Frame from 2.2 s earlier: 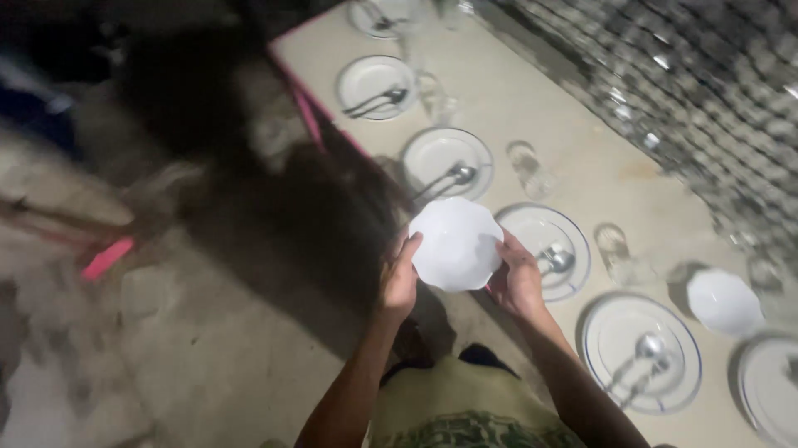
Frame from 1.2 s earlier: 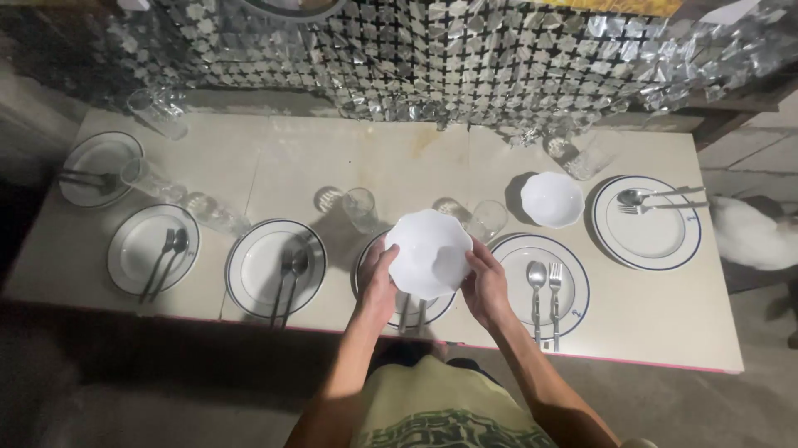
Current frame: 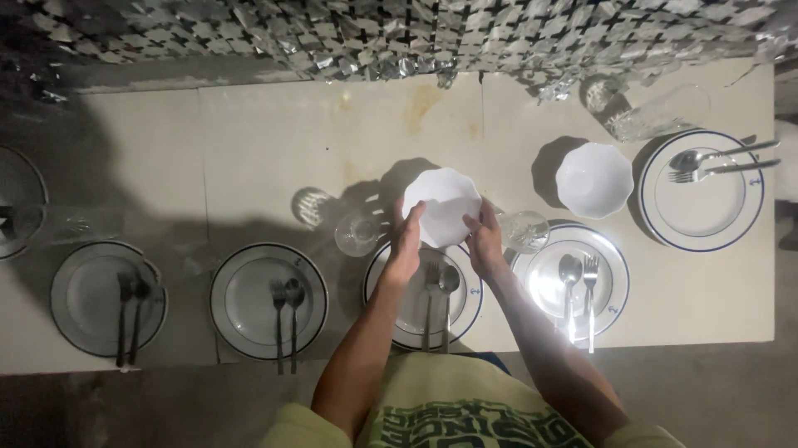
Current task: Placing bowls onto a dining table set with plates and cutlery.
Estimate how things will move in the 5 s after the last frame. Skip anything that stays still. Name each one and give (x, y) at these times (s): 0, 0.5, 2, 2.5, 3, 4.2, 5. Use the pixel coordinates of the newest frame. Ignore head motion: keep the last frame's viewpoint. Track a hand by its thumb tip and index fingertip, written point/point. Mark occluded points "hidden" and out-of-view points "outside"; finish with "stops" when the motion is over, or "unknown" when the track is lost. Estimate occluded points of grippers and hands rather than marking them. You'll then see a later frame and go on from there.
left hand: (421, 204)/(406, 194) (419, 195)/(404, 184) (431, 255)/(418, 230) (410, 292)/(407, 271) (480, 322)/(481, 313) outside outside
right hand: (466, 217)/(473, 195) (466, 210)/(473, 190) (484, 247)/(484, 215) (517, 289)/(513, 257) (579, 371)/(577, 346) outside outside

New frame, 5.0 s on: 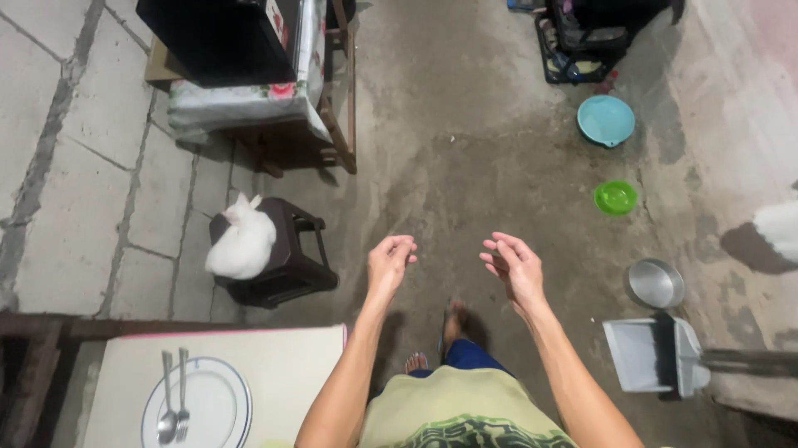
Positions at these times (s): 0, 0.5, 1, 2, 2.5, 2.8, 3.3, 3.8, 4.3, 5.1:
left hand: (407, 240)/(411, 240) (436, 121)/(440, 123) (430, 56)/(434, 61) outside outside outside outside outside outside outside
right hand: (501, 242)/(494, 234) (522, 122)/(513, 120) (509, 48)/(503, 49) outside outside outside outside outside outside outside

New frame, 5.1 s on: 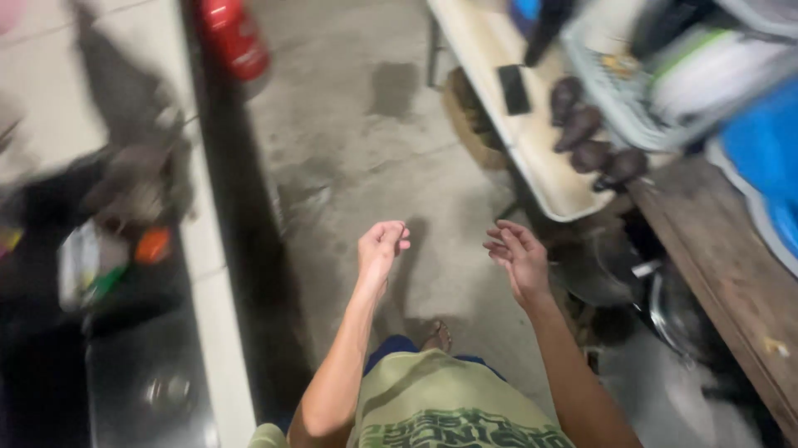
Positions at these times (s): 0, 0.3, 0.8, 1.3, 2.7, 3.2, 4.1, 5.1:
left hand: (398, 226)/(405, 226) (481, 196)/(487, 199) (584, 232)/(583, 237) (652, 242)/(649, 242) (706, 168)/(705, 169) (754, 250)/(754, 249) outside outside
right hand: (507, 231)/(499, 224) (594, 259)/(589, 250) (643, 343)/(644, 337) (700, 353)/(701, 347) outside outside outside outside

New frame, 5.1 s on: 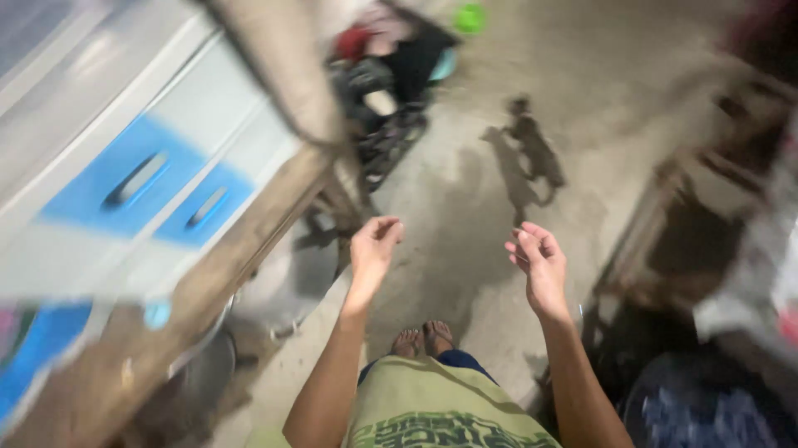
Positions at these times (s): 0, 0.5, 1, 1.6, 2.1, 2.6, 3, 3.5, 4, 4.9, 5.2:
white scalloped bowl: hidden hidden hidden hidden hidden (109, 227) (136, 233) (127, 243) (7, 256) (176, 263) (252, 258)
grey plastic drawer with blue handle panel: (135, 182) (135, 182) (135, 182) (135, 182) (155, 179) (214, 228) (232, 245) (233, 246) (223, 233) (129, 184) (129, 184)
left hand: (399, 229)/(397, 224) (307, 310)/(301, 304) (248, 332)/(241, 325) (94, 295)/(89, 286) (12, 276)/(4, 268) (89, 233)/(62, 245) (143, 212)/(47, 215) (158, 230)/(46, 212) outside (77, 280)/(105, 303) (183, 289)/(205, 285)
right hand: (525, 236)/(523, 226) (399, 225)/(393, 215) (326, 231)/(319, 220) (181, 171)/(176, 172) (143, 159)/(145, 150) (210, 210)/(209, 206) (229, 227)/(231, 226) (228, 229)/(224, 226) (213, 233)/(213, 217) (177, 187)/(175, 202) (281, 219)/(262, 212)

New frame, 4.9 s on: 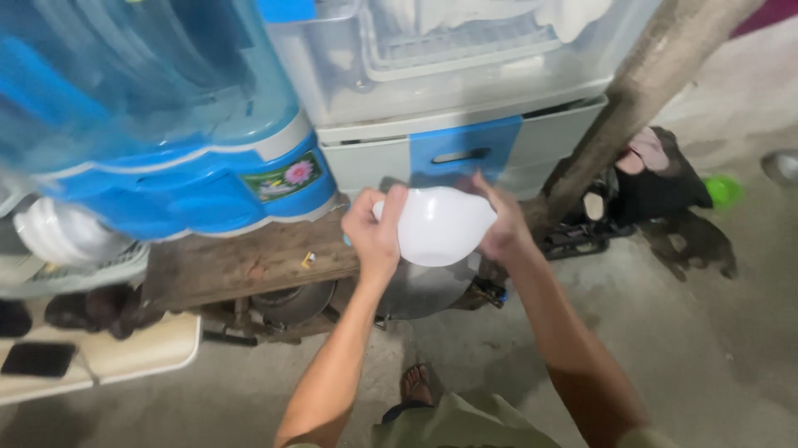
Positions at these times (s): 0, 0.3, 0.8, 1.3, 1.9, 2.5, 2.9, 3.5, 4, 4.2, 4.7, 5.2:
white scalloped bowl: (438, 224) (486, 261) (637, 348) outside outside outside outside outside outside outside outside outside
left hand: (399, 192)/(395, 217) (456, 248)/(455, 255) (611, 301)/(625, 291) outside outside outside outside outside outside outside outside outside
right hand: (479, 177)/(458, 183) (525, 250)/(504, 233) (684, 372)/(694, 349) outside outside outside outside outside outside outside outside outside

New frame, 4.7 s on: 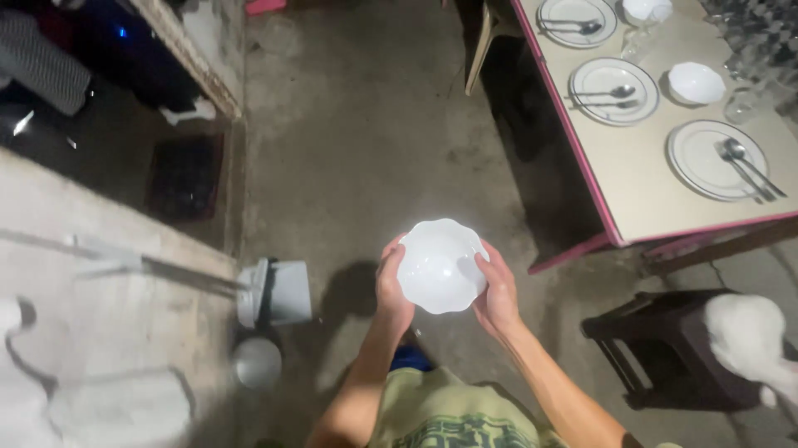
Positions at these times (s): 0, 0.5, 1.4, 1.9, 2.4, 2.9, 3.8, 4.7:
white scalloped bowl: (441, 265) (411, 140) outside outside outside outside outside outside
left hand: (397, 250)/(408, 236) (374, 123)/(383, 118) outside outside outside outside outside outside
right hand: (479, 256)/(470, 237) (445, 127)/(436, 121) outside outside outside outside outside outside

